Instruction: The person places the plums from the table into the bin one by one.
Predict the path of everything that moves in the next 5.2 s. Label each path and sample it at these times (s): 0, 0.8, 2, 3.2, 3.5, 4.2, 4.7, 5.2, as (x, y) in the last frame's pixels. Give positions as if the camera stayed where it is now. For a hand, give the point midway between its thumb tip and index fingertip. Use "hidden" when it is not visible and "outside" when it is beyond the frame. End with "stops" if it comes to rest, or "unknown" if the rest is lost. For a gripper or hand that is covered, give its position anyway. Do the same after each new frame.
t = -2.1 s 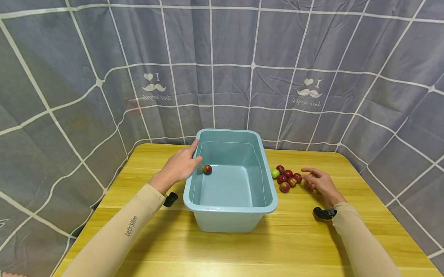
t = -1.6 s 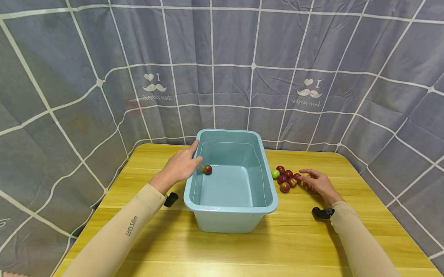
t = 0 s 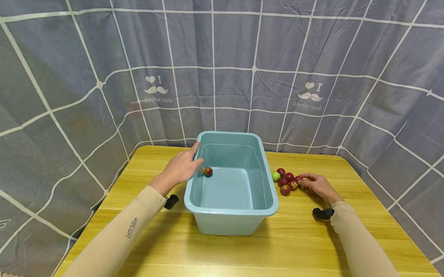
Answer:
dark red plum: (298, 180) (299, 180) (301, 178) (305, 169) (303, 166) (298, 158) (292, 152) (285, 145)
right hand: (296, 179) (298, 179) (300, 178) (304, 169) (302, 166) (297, 158) (291, 153) (283, 145)

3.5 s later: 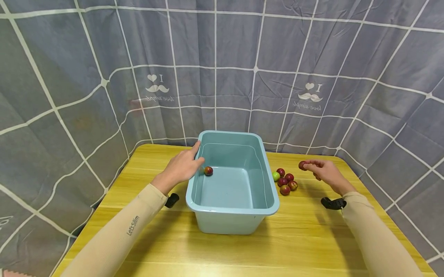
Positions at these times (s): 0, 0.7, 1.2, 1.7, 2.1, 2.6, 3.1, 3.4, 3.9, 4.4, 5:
dark red plum: (303, 165) (298, 157) (292, 152) (286, 144) (279, 139) (270, 136) (263, 133) (257, 133) (245, 137) (235, 142) (229, 149)
right hand: (302, 165) (297, 158) (291, 152) (284, 144) (277, 139) (268, 137) (260, 135) (254, 134) (241, 139) (232, 143) (225, 151)

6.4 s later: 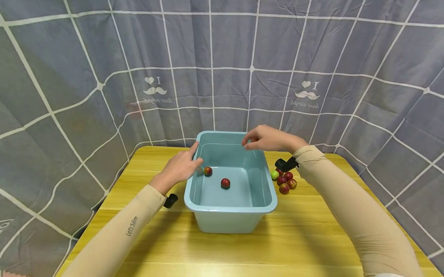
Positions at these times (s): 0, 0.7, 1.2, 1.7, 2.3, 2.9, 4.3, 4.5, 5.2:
right hand: (241, 148) (256, 148) (266, 149) (276, 153) (284, 159) (288, 162) (295, 171) (296, 172) (293, 177)

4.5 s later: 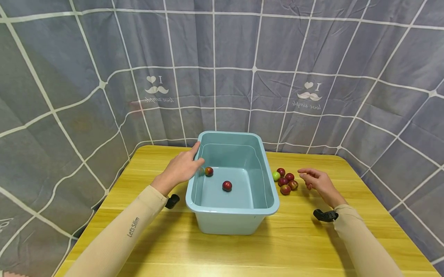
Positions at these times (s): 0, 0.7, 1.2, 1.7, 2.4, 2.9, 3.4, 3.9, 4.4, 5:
right hand: (297, 173) (294, 178) (293, 180) (293, 181) (292, 185) (292, 184) (292, 185) (293, 184) (294, 184) (295, 182)

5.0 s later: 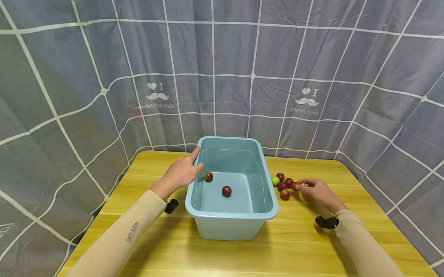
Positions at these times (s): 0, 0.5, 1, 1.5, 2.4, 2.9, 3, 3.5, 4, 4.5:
red and yellow plum: (296, 186) (297, 182) (295, 176) (293, 171) (288, 161) (283, 155) (282, 154) (278, 150) (269, 147) (263, 146)
right hand: (294, 186) (294, 181) (293, 175) (291, 171) (287, 160) (281, 155) (280, 154) (275, 149) (267, 146) (261, 146)

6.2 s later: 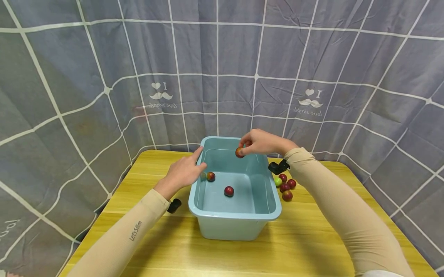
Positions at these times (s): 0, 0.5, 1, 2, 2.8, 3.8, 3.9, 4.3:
red and yellow plum: (240, 152) (235, 155) (235, 157) (233, 173) stops
right hand: (236, 153) (232, 156) (232, 158) (237, 157) (254, 158) (270, 156) (271, 156) (275, 159)

